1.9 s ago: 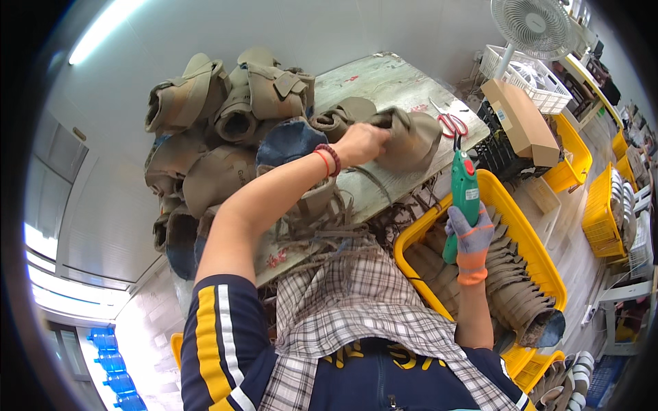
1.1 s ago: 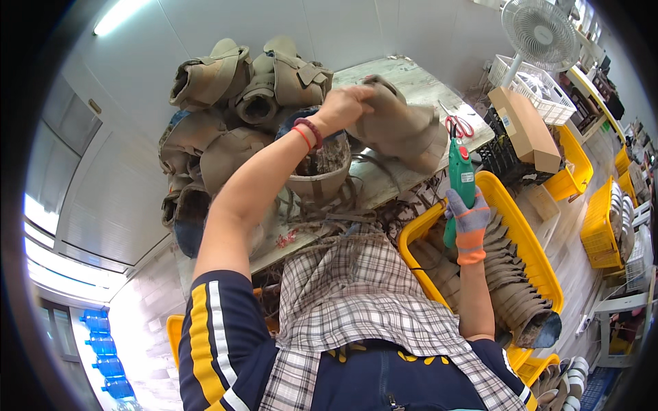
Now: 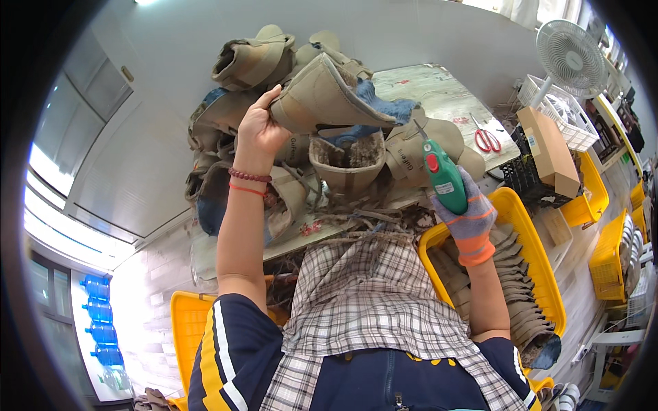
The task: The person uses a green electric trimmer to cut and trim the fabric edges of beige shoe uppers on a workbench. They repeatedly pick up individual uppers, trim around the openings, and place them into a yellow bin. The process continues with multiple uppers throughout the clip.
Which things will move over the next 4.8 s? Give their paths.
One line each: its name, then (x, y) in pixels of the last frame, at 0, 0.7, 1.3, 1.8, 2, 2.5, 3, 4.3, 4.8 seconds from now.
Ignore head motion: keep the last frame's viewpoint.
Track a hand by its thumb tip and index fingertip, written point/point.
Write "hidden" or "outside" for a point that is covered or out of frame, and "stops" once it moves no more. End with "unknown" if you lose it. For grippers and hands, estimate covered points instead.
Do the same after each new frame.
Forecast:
green electric trimmer: (444, 178) (418, 190) (405, 186) (398, 176) (401, 171) (412, 164) (489, 167) (485, 188) (436, 190)
beige shoe upper: (329, 101) (323, 132) (320, 128) (320, 115) (325, 110) (336, 120) (371, 72) hidden (404, 112)
beige shoe upper: (419, 149) (419, 149) (419, 149) (419, 149) (419, 149) (419, 149) (419, 149) (383, 98) (330, 134)
left hand: (274, 86)/(295, 81) (270, 120)/(290, 116) (274, 139)/(289, 117) (303, 166)/(305, 134) (319, 174)/(319, 152) (330, 200)/(340, 179) (354, 112)/(354, 94) (337, 83)/(353, 83) (270, 120)/(281, 117)
right hand: (438, 197)/(462, 168) (421, 206)/(437, 174) (400, 208)/(422, 172) (388, 209)/(409, 168) (388, 205)/(410, 165) (396, 195)/(411, 170) (474, 182)/(481, 177) (472, 205)/(483, 194) (430, 210)/(452, 180)

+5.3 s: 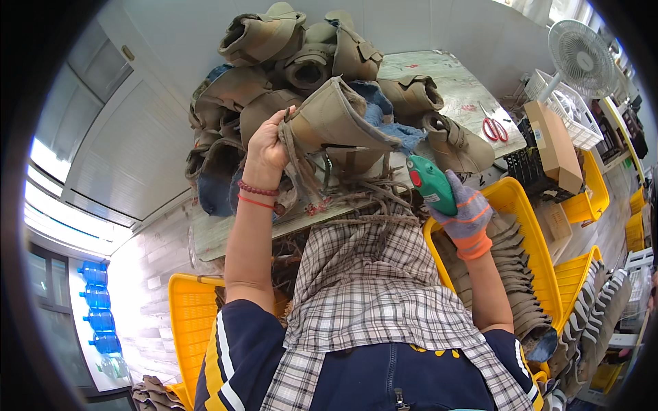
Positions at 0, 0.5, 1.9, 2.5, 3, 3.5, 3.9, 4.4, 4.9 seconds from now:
green electric trimmer: (431, 186) (429, 180) (437, 133) (525, 166) (533, 180) (512, 155) (442, 152) (422, 154) (419, 155)
beige shoe upper: (344, 121) (356, 118) (355, 111) (416, 67) (419, 98) stops
beige shoe upper: (459, 145) (459, 145) (459, 145) (459, 145) (470, 148) (422, 75) (340, 86) (334, 95) (341, 88)
left hand: (283, 109)/(295, 105) (298, 111)/(308, 106) (337, 178)/(352, 162) (400, 68)/(415, 60) (438, 143)/(441, 130) (357, 55)/(368, 55) (288, 74)/(295, 73) (282, 84)/(286, 82) (292, 90)/(305, 78)
right hand: (434, 202)/(452, 171) (425, 197)/(448, 166) (414, 167)/(428, 145) (502, 183)/(509, 181) (510, 196)/(516, 194) (488, 175)/(503, 164) (444, 168)/(462, 142) (428, 169)/(447, 141) (416, 176)/(439, 143)

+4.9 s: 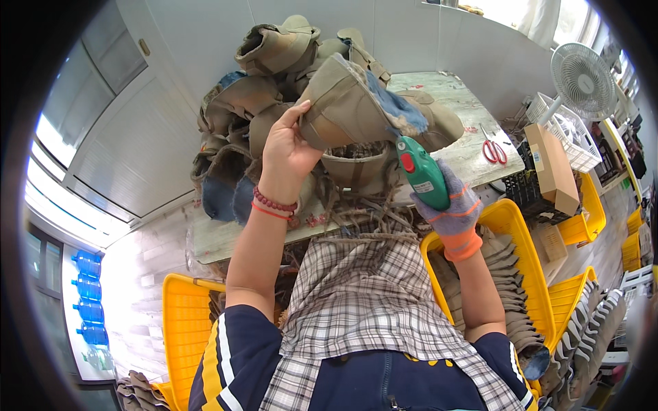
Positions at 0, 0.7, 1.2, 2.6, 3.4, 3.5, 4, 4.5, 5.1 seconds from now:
green electric trimmer: (422, 174) (414, 165) (415, 168) (468, 144) (447, 155) stops
beige shoe upper: (353, 106) (341, 102) (350, 108) (279, 126) (195, 201) (196, 204) (193, 208) stops
bunch of fabric scraps: (370, 218) (370, 218) (370, 218) (370, 218) (353, 219) (345, 220) (341, 213) (356, 205) (346, 231)
left hand: (305, 103)/(318, 93) (320, 146)/(324, 118) (340, 161)/(344, 138) (233, 174)/(235, 159) (169, 261)/(167, 239) (171, 262)/(169, 242) (171, 268)/(170, 248) (169, 263)/(170, 248) (171, 260)/(171, 245)
right hand: (417, 194)/(441, 163) (403, 197)/(424, 163) (402, 198)/(423, 165) (461, 152)/(475, 151) (372, 223)/(381, 202) (357, 231)/(361, 207) (341, 183)/(348, 171) (353, 143)/(355, 144) (351, 175)/(338, 161)

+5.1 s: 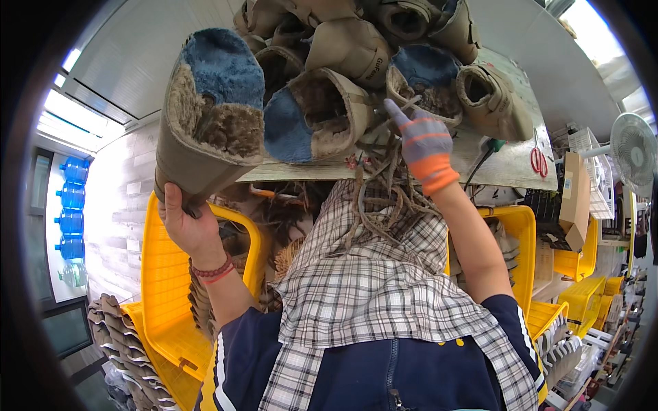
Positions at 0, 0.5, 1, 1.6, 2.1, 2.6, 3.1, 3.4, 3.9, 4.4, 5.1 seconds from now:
beige shoe upper: (210, 118) (211, 119) (214, 128) (202, 133) (227, 113) (366, 154) (357, 210) (344, 223) (346, 218) (367, 93) (431, 45)
bunch of fabric scraps: (386, 185) (375, 201) (376, 208) (294, 207) hidden hidden hidden hidden hidden hidden hidden
left hand: (164, 185)/(168, 164) (164, 189)/(167, 168) (160, 198)/(165, 174) (154, 201)/(155, 177) (160, 178)/(170, 154) (289, 141)/(304, 145) (300, 175)/(305, 186) (290, 191)/(299, 195) (287, 196)/(302, 192) (278, 112)/(291, 74) (410, 76)/(410, 74)
right hand: (411, 126)/(403, 106) (364, 156)/(374, 127) (373, 224)/(397, 182) (329, 201)/(307, 191) (348, 210)/(338, 194) (481, 185)/(483, 176) (540, 167)/(544, 167) (534, 160)/(536, 156) (534, 166)/(532, 175) (531, 169)/(534, 175) (481, 342)/(485, 356)

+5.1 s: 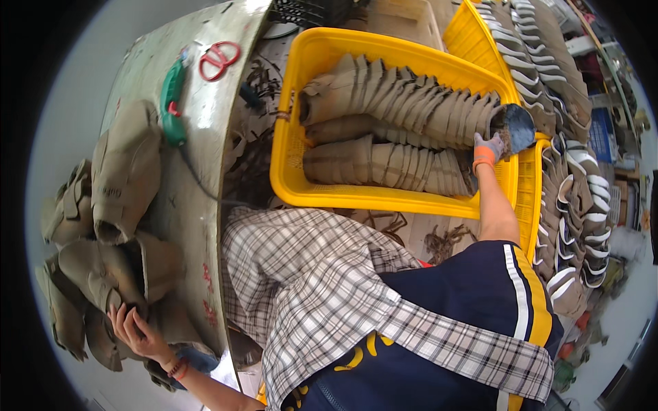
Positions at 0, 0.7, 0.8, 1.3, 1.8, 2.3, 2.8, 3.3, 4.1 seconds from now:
green electric trimmer: (173, 103) (173, 103) (173, 103) (173, 103) (173, 103) (173, 103) (173, 103) (234, 62) (163, 168)
stack of beige shoe uppers: (481, 123) (464, 154) (466, 160) (493, 134) (157, 256) (128, 298) (160, 330) (167, 370) (170, 365)
beige shoe upper: (510, 128) (489, 174) (489, 183) (532, 139) (194, 99) (112, 173) (220, 136) (347, 190) (347, 190)
left hand: (131, 313)/(129, 308) (201, 252)/(201, 245) (223, 235)/(224, 230) (327, 178)/(327, 165) (221, 313)/(199, 292) (156, 347)/(141, 333) (204, 405)/(185, 388) outside outside/(191, 400)
right hand: (474, 133)/(495, 131) (458, 143)/(461, 153) (462, 153)/(461, 156) (509, 145)/(507, 130) (162, 273)/(149, 234) (135, 113)/(139, 107) (187, 93)/(199, 80) (233, 49)/(242, 44) (281, 126)/(276, 82)

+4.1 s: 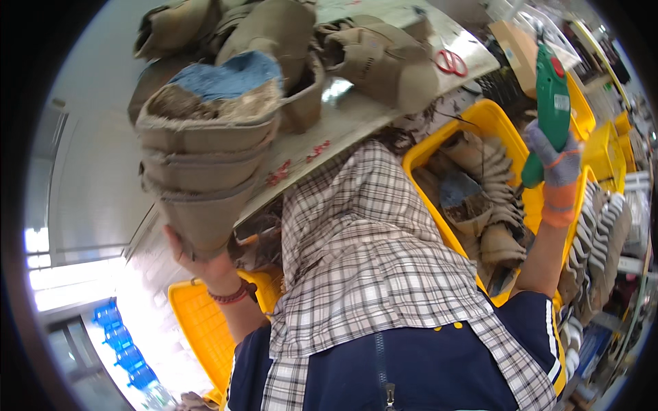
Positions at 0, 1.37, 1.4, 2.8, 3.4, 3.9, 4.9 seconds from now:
green electric trimmer: (552, 106) (312, 162) (310, 165) (286, 135) (432, 62) (463, 96) (466, 62)
stack of beige shoe uppers: (208, 154) (228, 170) (227, 170) (204, 145) (244, 43) (379, 4) outside
left hand: (166, 235)/(173, 203) (175, 229)/(181, 201) (175, 230)/(181, 203) (269, 229)/(258, 215) (258, 147)/(241, 122) (361, 4)/(363, 5) outside
right hand: (527, 135)/(533, 121) (351, 187)/(338, 132) (350, 189)/(337, 134) (319, 173)/(320, 142) (422, 76)/(423, 84) (445, 114)/(452, 109) (442, 100)/(464, 75)

